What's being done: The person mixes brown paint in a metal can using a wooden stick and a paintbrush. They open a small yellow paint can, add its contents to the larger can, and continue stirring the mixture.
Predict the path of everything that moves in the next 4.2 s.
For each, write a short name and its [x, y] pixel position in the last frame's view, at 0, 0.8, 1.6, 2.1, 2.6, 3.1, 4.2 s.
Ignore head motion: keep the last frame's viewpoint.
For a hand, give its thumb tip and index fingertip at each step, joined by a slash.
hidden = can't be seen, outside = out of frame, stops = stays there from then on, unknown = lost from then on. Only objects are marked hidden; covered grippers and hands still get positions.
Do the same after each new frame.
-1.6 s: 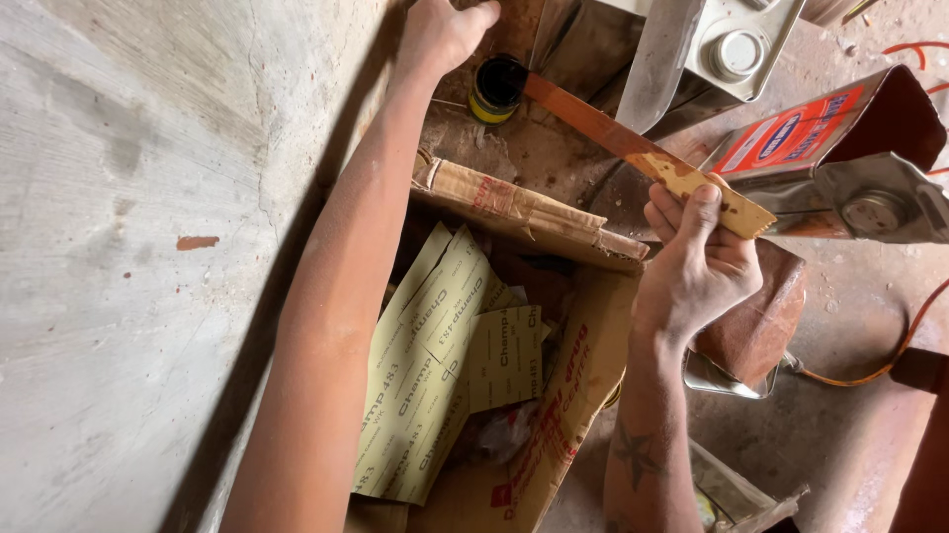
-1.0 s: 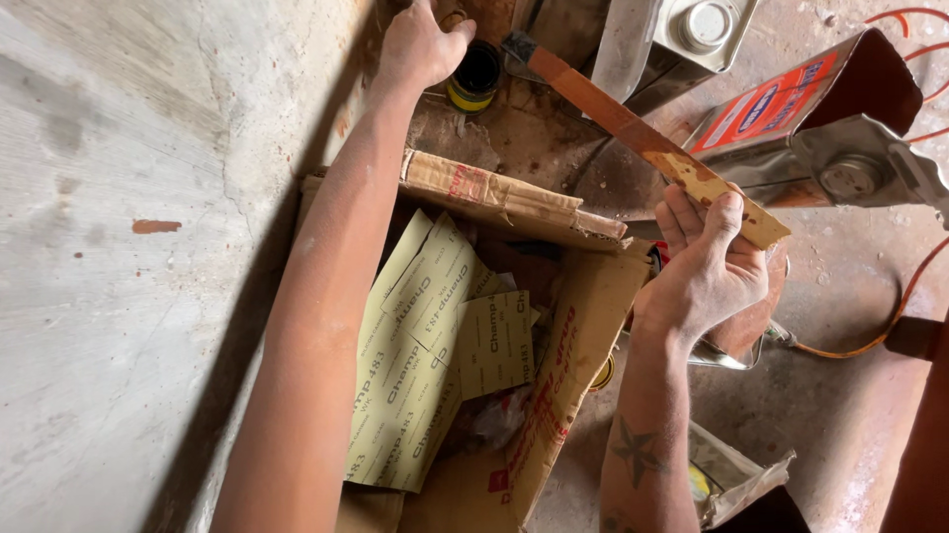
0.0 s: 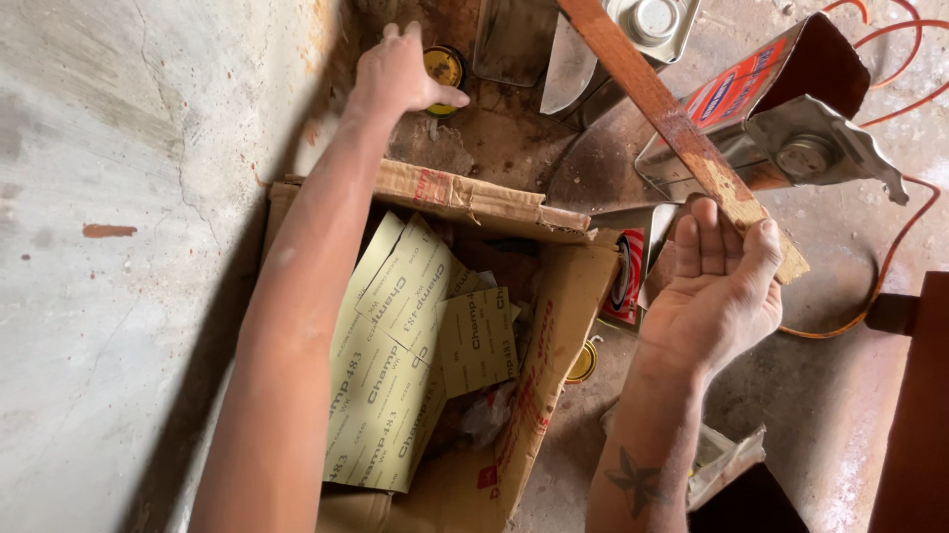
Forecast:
wooden stirring stick: [675, 126] [924, 445] outside outside outside outside outside
cut-open rectangular metal can with flap: hidden [748, 522] [748, 522] [743, 508] [716, 480] [692, 455] [680, 441]
left hand: [463, 106]/[405, 25] [490, 159]/[470, 156] [738, 355]/[668, 356] [731, 402]/[678, 390] [691, 395]/[664, 393] [664, 371]/[644, 366] [655, 369]/[626, 377]
right hand: [778, 224]/[743, 211] outside outside outside outside outside outside

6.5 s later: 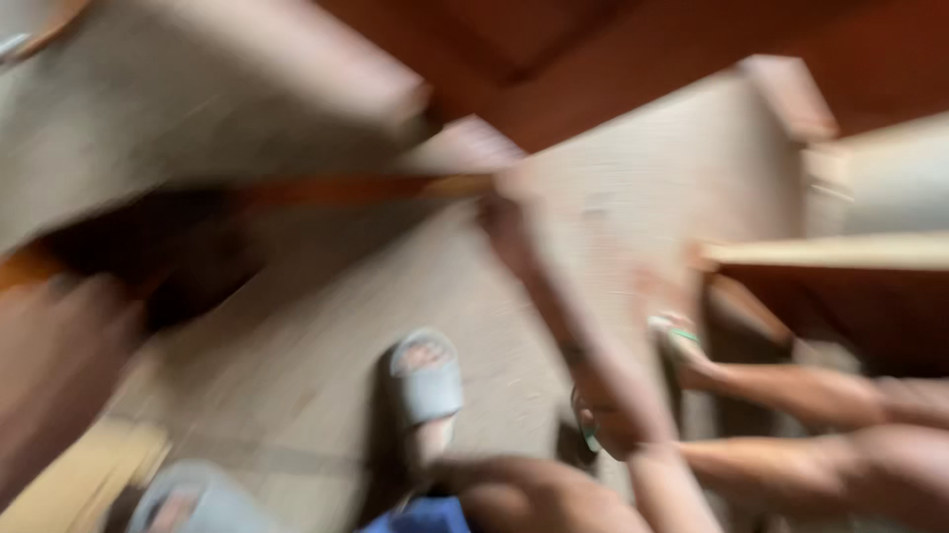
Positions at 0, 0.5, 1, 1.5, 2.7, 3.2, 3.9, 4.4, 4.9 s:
wooden stirring stick: [356, 190] [399, 176] [408, 171] [308, 192] [226, 232] [216, 228] [197, 228] [299, 164] [243, 216]
paintbrush with yellow and black handle: hidden hidden hidden hidden [93, 270] [80, 277] [68, 276] [3, 273] [10, 274]
left hand: [74, 353]/[69, 355] [121, 326]/[132, 323] [131, 299]/[130, 308] [107, 327]/[66, 357] [111, 283]/[76, 324] [104, 286]/[63, 329] [91, 269]/[47, 312] [12, 267]/outside [31, 263]/outside
right hand: [484, 190]/[478, 196] [501, 164]/[488, 165] [510, 161]/[498, 164] [381, 153]/[369, 161] [224, 232]/[219, 221] [212, 231]/[206, 221] [213, 234]/[203, 220] [345, 129]/[364, 175] [243, 208]/[239, 205]

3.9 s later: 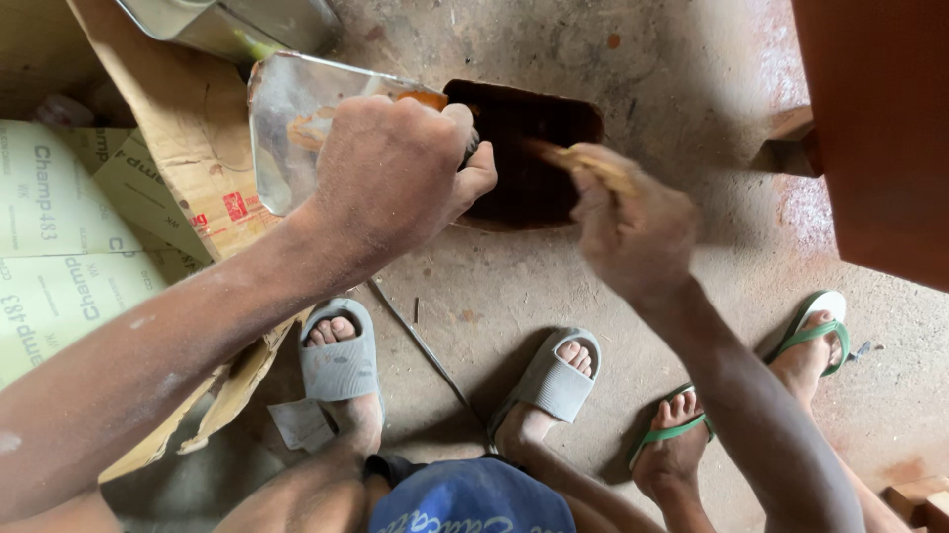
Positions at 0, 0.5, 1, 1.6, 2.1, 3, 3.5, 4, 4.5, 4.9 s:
wooden stirring stick: [578, 160] [715, 158] [608, 167] [584, 185] [585, 202] [583, 167] [676, 166] [601, 171] [637, 180] [756, 215]
paintbrush with yellow and black handle: [472, 142] [448, 116] [453, 120] [460, 141] [460, 146] [464, 140] [463, 137] [484, 160] [469, 164] [469, 173]
left hand: [489, 147]/[438, 163] [456, 116]/[402, 138] [471, 122]/[416, 143] [478, 145]/[429, 160] [476, 159]/[427, 174] [483, 156]/[431, 173] [478, 153]/[430, 168] [503, 184]/[461, 200] [460, 208]/[458, 209] [451, 215]/[441, 224]
right hand: [590, 177]/[586, 154] [821, 164]/[771, 214] [618, 162]/[609, 152] [598, 186]/[597, 167] [589, 197]/[581, 183] [598, 188]/[595, 163] [720, 184]/[706, 175] [615, 182]/[616, 157] [673, 191]/[667, 170] [878, 264]/[814, 287]

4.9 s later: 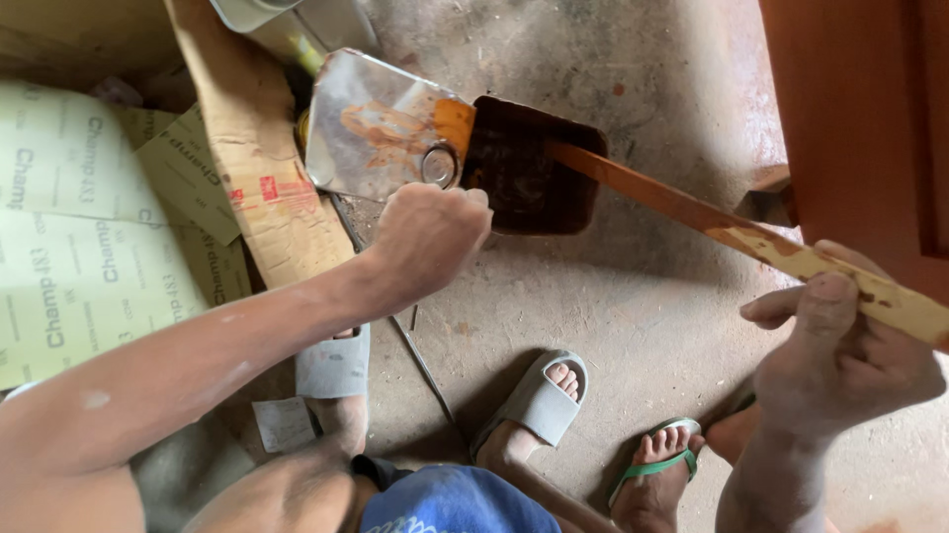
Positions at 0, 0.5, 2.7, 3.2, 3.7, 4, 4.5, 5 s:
wooden stirring stick: [734, 232] [693, 226] hidden [777, 265] [727, 281] [751, 280] [725, 296] [707, 321]
small yellow paint can: hidden hidden outside [180, 100] [370, 280] [492, 396] [578, 281] [557, 272]
small round yellow can lid: hidden hidden outside hidden hidden hidden hidden [558, 273]
paintbrush with yellow and black handle: [484, 183] [482, 193] hidden [497, 211] stops
left hand: [463, 218]/[454, 225] [474, 236]/[462, 241] outside unknown
right hand: [834, 276]/[783, 299] [766, 255]/[748, 241] unknown

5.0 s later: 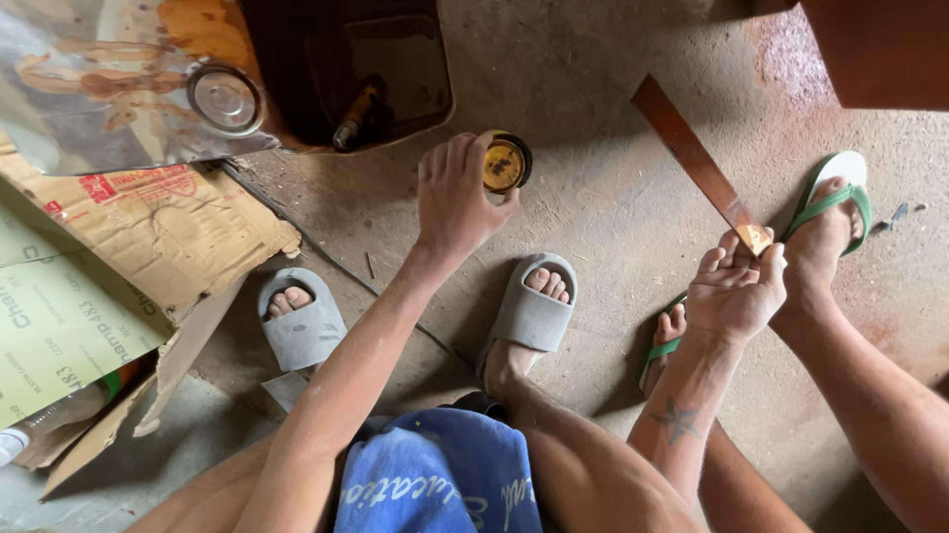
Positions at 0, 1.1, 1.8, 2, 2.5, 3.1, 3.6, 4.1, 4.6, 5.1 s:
wooden stirring stick: [700, 166] [629, 208] [664, 204] [671, 209] [650, 200] [586, 192] [636, 181] [657, 188] [652, 191] [698, 154]
small round yellow can lid: [503, 164] [437, 172] [419, 164] [418, 160] [422, 158] [425, 159] [420, 161] [418, 158] [446, 169] [492, 167]
left hand: [516, 188]/[487, 136] [437, 177]/[434, 169] [421, 171]/[419, 163] [423, 172]/[417, 160] [431, 174]/[418, 160] [436, 173]/[422, 164] [428, 174]/[417, 164] [430, 172]/[416, 159] [468, 186]/[431, 153] [517, 186]/[475, 145]
right hand: [785, 248]/[766, 234] [693, 229]/[677, 209] [768, 222]/[737, 205] [788, 232]/[751, 217] [770, 226]/[740, 209] [627, 201]/[621, 199] [730, 181]/[704, 170] [777, 200]/[746, 190] [768, 206]/[738, 193] [800, 171]/[781, 168]

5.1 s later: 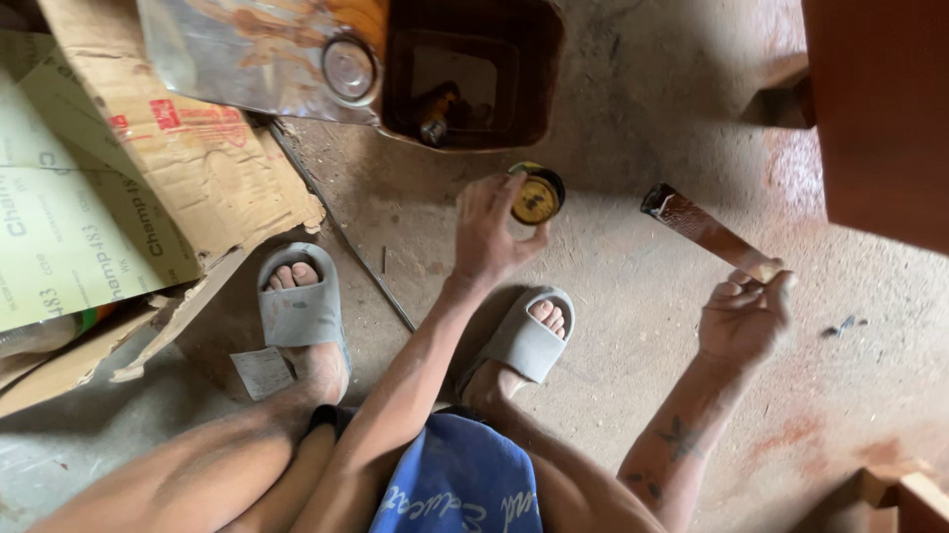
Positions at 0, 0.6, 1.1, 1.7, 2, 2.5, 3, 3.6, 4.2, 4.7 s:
wooden stirring stick: [712, 234] [550, 61] [530, 60] [565, 59] [538, 70] [534, 51] [507, 47] [520, 43] [495, 41] [565, 30]
paintbrush with yellow and black handle: [437, 114] [437, 114] [437, 114] [437, 114] [437, 114] hidden hidden hidden [403, 20] [392, 13]
left hand: [545, 221]/[520, 174] [554, 220]/[531, 171] [556, 222]/[531, 173] [565, 225]/[536, 178] [536, 194]/[509, 188] [456, 108]/[460, 116] [415, 48]/[402, 47] [391, 36]/[367, 36] [396, 32]/[351, 33] [405, 2]/outside
right hand: [796, 270]/[782, 264] [582, 55]/[574, 38] [550, 54]/[546, 45] [560, 44]/[555, 31] [554, 51]/[552, 42] [540, 43]/[533, 38] [517, 41]/[512, 35] [506, 31]/[503, 22] [516, 25]/[511, 17] [591, 11]/[609, 25]

